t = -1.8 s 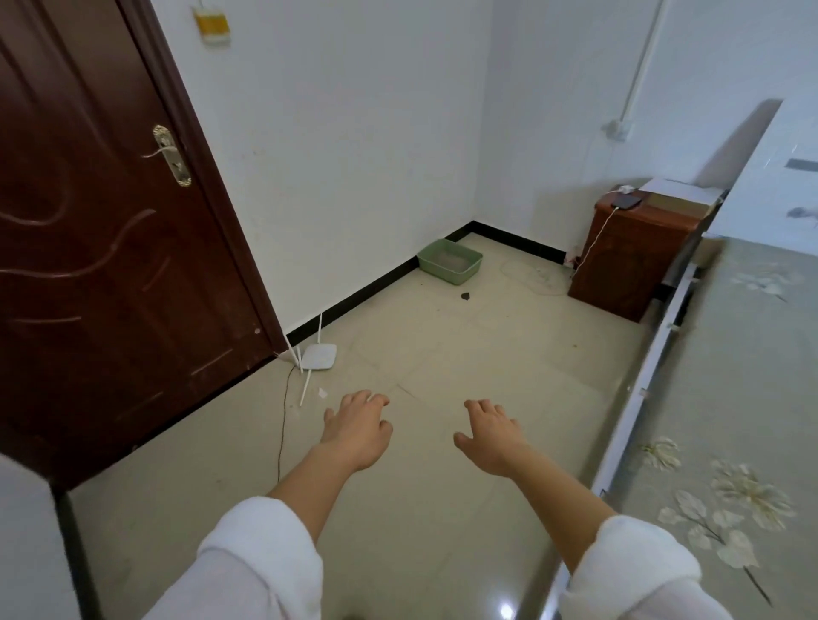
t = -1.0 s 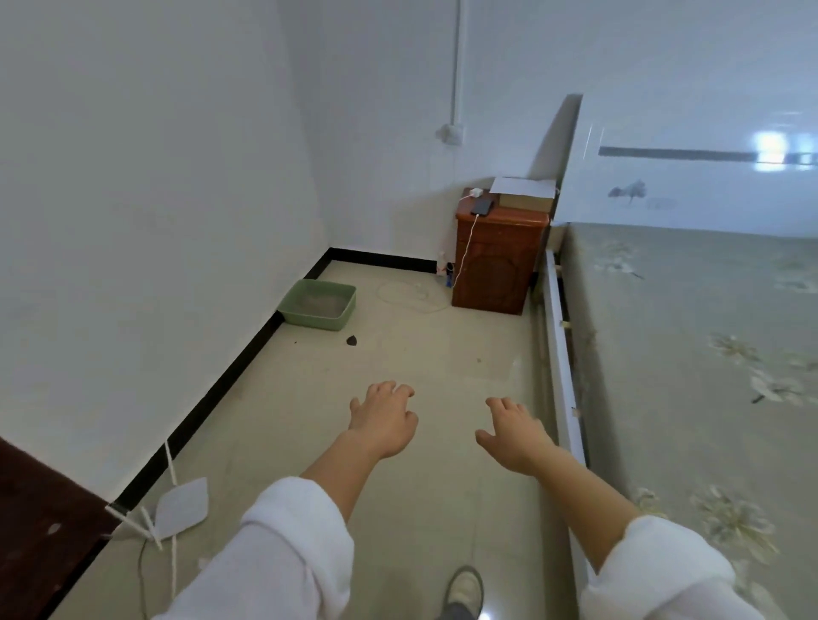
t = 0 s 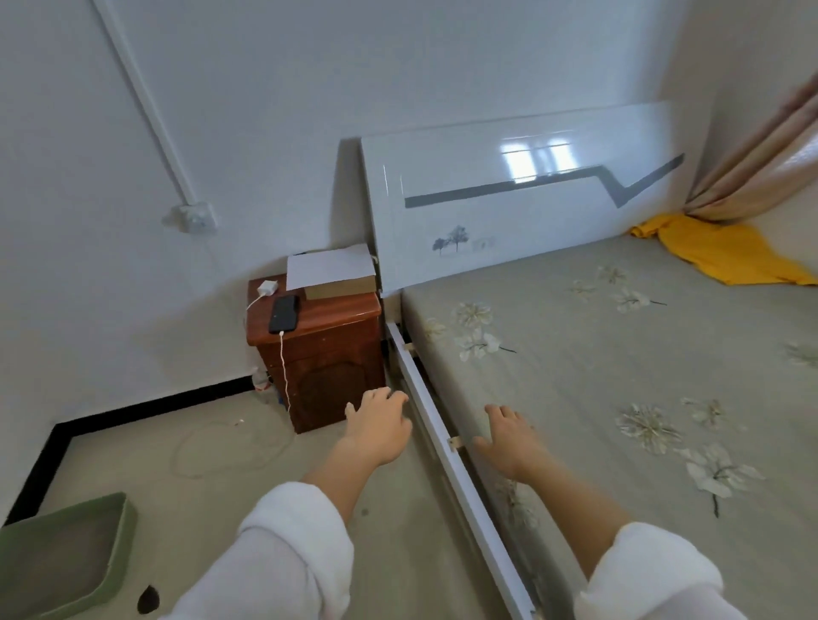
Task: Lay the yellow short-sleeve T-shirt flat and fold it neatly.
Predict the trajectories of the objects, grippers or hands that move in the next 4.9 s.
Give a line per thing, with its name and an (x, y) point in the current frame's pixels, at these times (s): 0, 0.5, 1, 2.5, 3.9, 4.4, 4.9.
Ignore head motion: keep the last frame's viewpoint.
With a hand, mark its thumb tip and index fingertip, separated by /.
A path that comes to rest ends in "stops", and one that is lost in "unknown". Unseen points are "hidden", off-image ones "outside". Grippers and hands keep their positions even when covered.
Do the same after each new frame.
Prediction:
yellow short-sleeve T-shirt: (723, 249) (723, 249) (723, 249) (723, 249) (632, 301) (627, 309) (585, 335)
left hand: (402, 414)/(406, 391) (454, 303)/(459, 297) (507, 260)/(509, 261) (636, 265)/(631, 253) (563, 320)/(559, 315) (561, 324)/(561, 312) (525, 348)/(530, 337)
right hand: (475, 435)/(485, 411) (508, 332)/(526, 324) (547, 281)/(565, 277) (690, 278)/(710, 277) (588, 333)/(588, 337) (586, 331)/(590, 335) (528, 381)/(533, 375)

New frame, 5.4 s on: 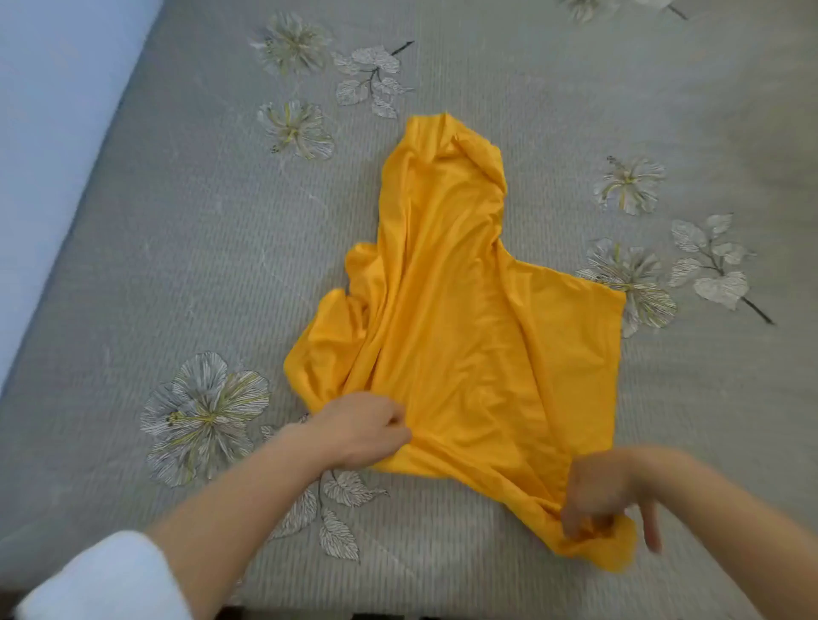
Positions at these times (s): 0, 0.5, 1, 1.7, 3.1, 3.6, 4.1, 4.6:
yellow short-sleeve T-shirt: (467, 352) (420, 373) (432, 392) hidden outside (584, 327) (576, 334) (610, 339)
left hand: (409, 430)/(385, 437) (299, 393)/(278, 337) (313, 400)/(288, 342) unknown
right hand: (567, 536)/(582, 531) (370, 299)/(336, 265) (445, 315)/(444, 320) unknown

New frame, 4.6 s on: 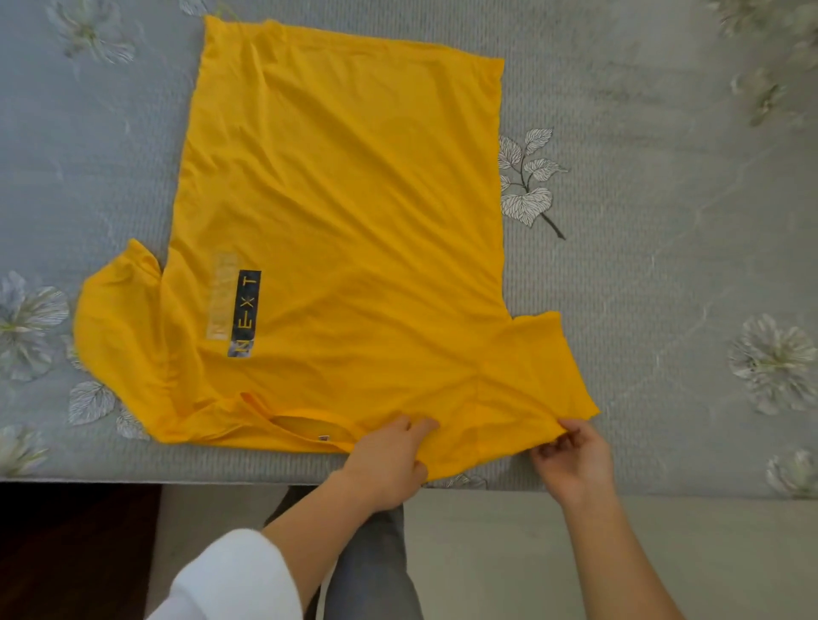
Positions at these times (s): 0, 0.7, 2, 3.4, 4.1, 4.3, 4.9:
yellow short-sleeve T-shirt: (345, 249) (330, 244) (291, 246) (302, 370) (304, 253) (310, 253) (325, 263)
left hand: (425, 456)/(438, 415) (294, 407)/(291, 372) (60, 333)/(23, 350) (149, 498)/(135, 507) (181, 136)/(184, 143) (200, 188)/(181, 153) (240, 336)/(205, 291)
right hand: (550, 411)/(561, 419) (378, 394)/(374, 382) (303, 376)/(309, 358) (455, 516)/(461, 528) (455, 156)/(453, 165) (425, 231)/(448, 212) (473, 338)/(482, 340)

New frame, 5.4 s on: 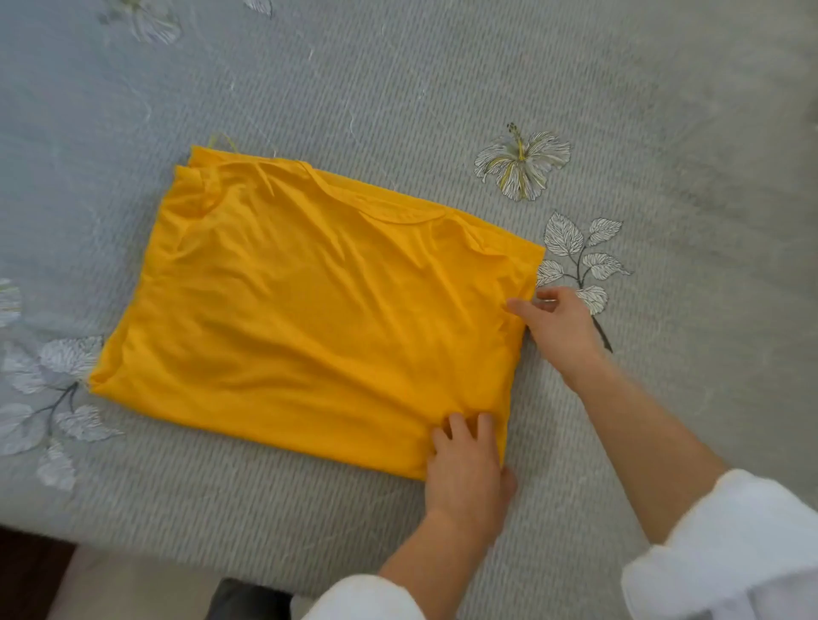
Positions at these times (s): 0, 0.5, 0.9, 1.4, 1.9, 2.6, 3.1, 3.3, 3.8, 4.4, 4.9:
yellow short-sleeve T-shirt: (332, 313) (316, 304) (198, 305) (234, 290) (253, 439) (237, 474) (303, 614) outside hidden hidden outside
left hand: (520, 520)/(491, 455) (433, 443)/(436, 424) (123, 375)/(118, 359) (239, 417)/(247, 432) (130, 559)/(122, 570) (153, 418)/(145, 412) (147, 594)/(138, 592) outside unknown
right hand: (506, 298)/(531, 294) (485, 264)/(524, 241) (221, 163)/(281, 115) (321, 309)/(328, 327) (309, 495)/(314, 517) (313, 375)/(306, 366) outside outside unknown

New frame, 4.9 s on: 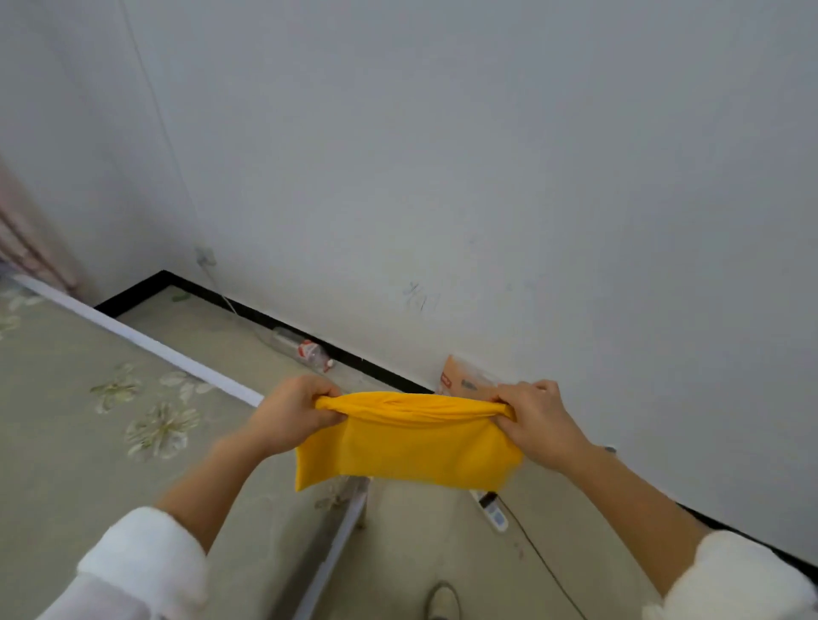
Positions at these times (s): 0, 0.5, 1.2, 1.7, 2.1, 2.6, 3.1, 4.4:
yellow short-sleeve T-shirt: (406, 438) (411, 285) (284, 214) (164, 180) (66, 171) outside outside outside
left hand: (343, 409)/(343, 408) (363, 269)/(358, 277) (234, 217)/(234, 215) (113, 188)/(113, 187) outside outside outside outside
right hand: (489, 406)/(483, 406) (459, 258)/(456, 263) (312, 182)/(310, 191) (190, 156)/(185, 159) (75, 137)/(75, 143) outside outside outside

